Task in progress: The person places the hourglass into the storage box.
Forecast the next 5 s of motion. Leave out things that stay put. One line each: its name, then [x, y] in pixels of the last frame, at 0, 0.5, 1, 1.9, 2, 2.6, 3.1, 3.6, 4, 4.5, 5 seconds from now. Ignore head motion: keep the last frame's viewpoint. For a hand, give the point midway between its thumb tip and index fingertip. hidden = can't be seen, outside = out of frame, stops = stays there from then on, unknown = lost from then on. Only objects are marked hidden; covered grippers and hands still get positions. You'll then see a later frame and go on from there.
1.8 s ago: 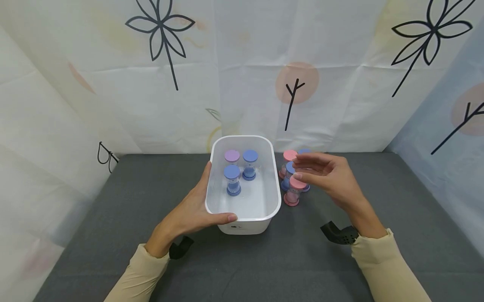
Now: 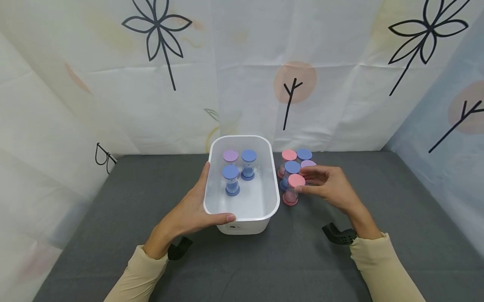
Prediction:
pink hourglass: [293, 190] [293, 190] [292, 191] [296, 189] [297, 188] [302, 182] [309, 178] [303, 167] [279, 161] [258, 165] [250, 172]
right hand: [299, 181] [296, 184] [295, 185] [298, 182] [299, 181] [307, 175] [315, 169] [307, 157] [280, 151] [256, 155] [245, 164]

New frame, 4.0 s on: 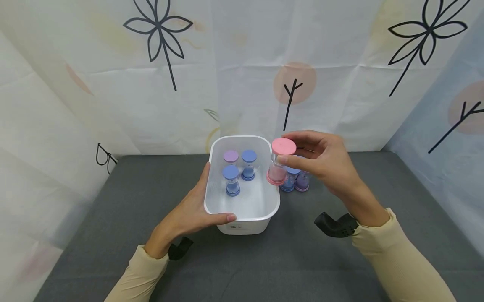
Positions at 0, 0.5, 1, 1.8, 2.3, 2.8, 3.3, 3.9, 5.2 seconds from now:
pink hourglass: [280, 161] [259, 165] [251, 173] [249, 176] [250, 179] stops
right hand: [281, 151] [256, 155] [246, 165] [246, 170] [245, 174] [246, 177] [247, 177] [247, 173] [297, 160]

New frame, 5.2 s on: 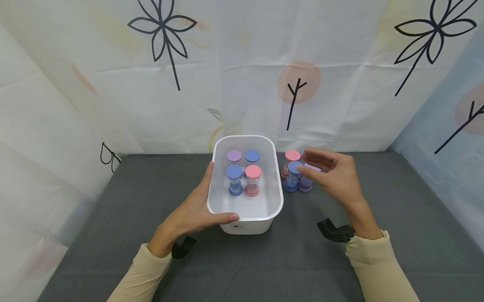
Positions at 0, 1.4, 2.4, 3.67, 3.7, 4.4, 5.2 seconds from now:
purple hourglass: [308, 179] [308, 179] [310, 176] [317, 173] [318, 172] [326, 165] [309, 173]
right hand: [300, 160] [317, 164] [310, 168] [317, 165] [317, 164] [328, 157] [315, 167]

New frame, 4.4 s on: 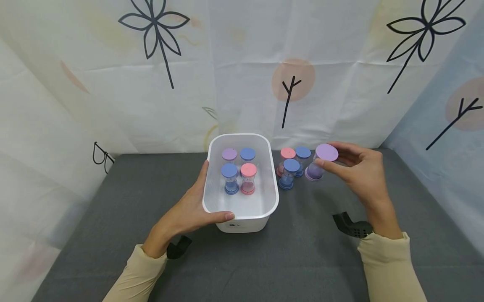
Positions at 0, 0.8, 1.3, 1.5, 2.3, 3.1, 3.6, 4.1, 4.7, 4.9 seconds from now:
purple hourglass: [320, 162] [304, 171] [280, 178] [266, 183] [242, 191] [232, 192] stops
right hand: [322, 154] [309, 164] [284, 172] [269, 178] [235, 186] [224, 189] stops

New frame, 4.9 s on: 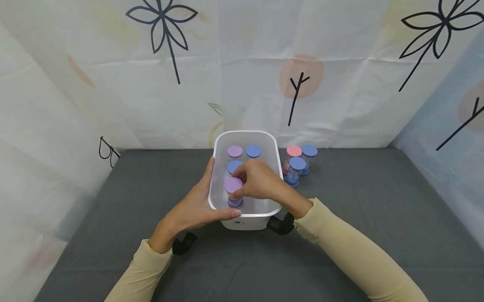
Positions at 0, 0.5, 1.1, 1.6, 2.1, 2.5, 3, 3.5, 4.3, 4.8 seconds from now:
right hand: [230, 189] [233, 183] [251, 179] [270, 176] [297, 158] [305, 155] [300, 161] [295, 164] stops

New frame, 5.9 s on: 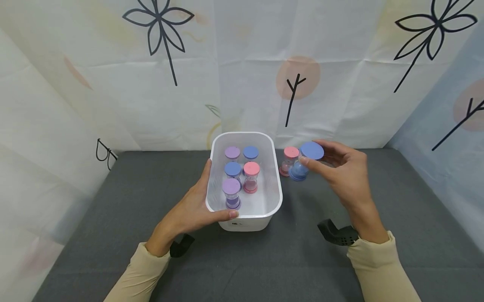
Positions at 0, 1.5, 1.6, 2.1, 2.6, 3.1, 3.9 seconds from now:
blue hourglass: [305, 161] [261, 185] [258, 187] [256, 190] [251, 193] stops
right hand: [307, 152] [258, 180] [256, 182] [250, 187] [247, 193] [250, 196] [253, 195]

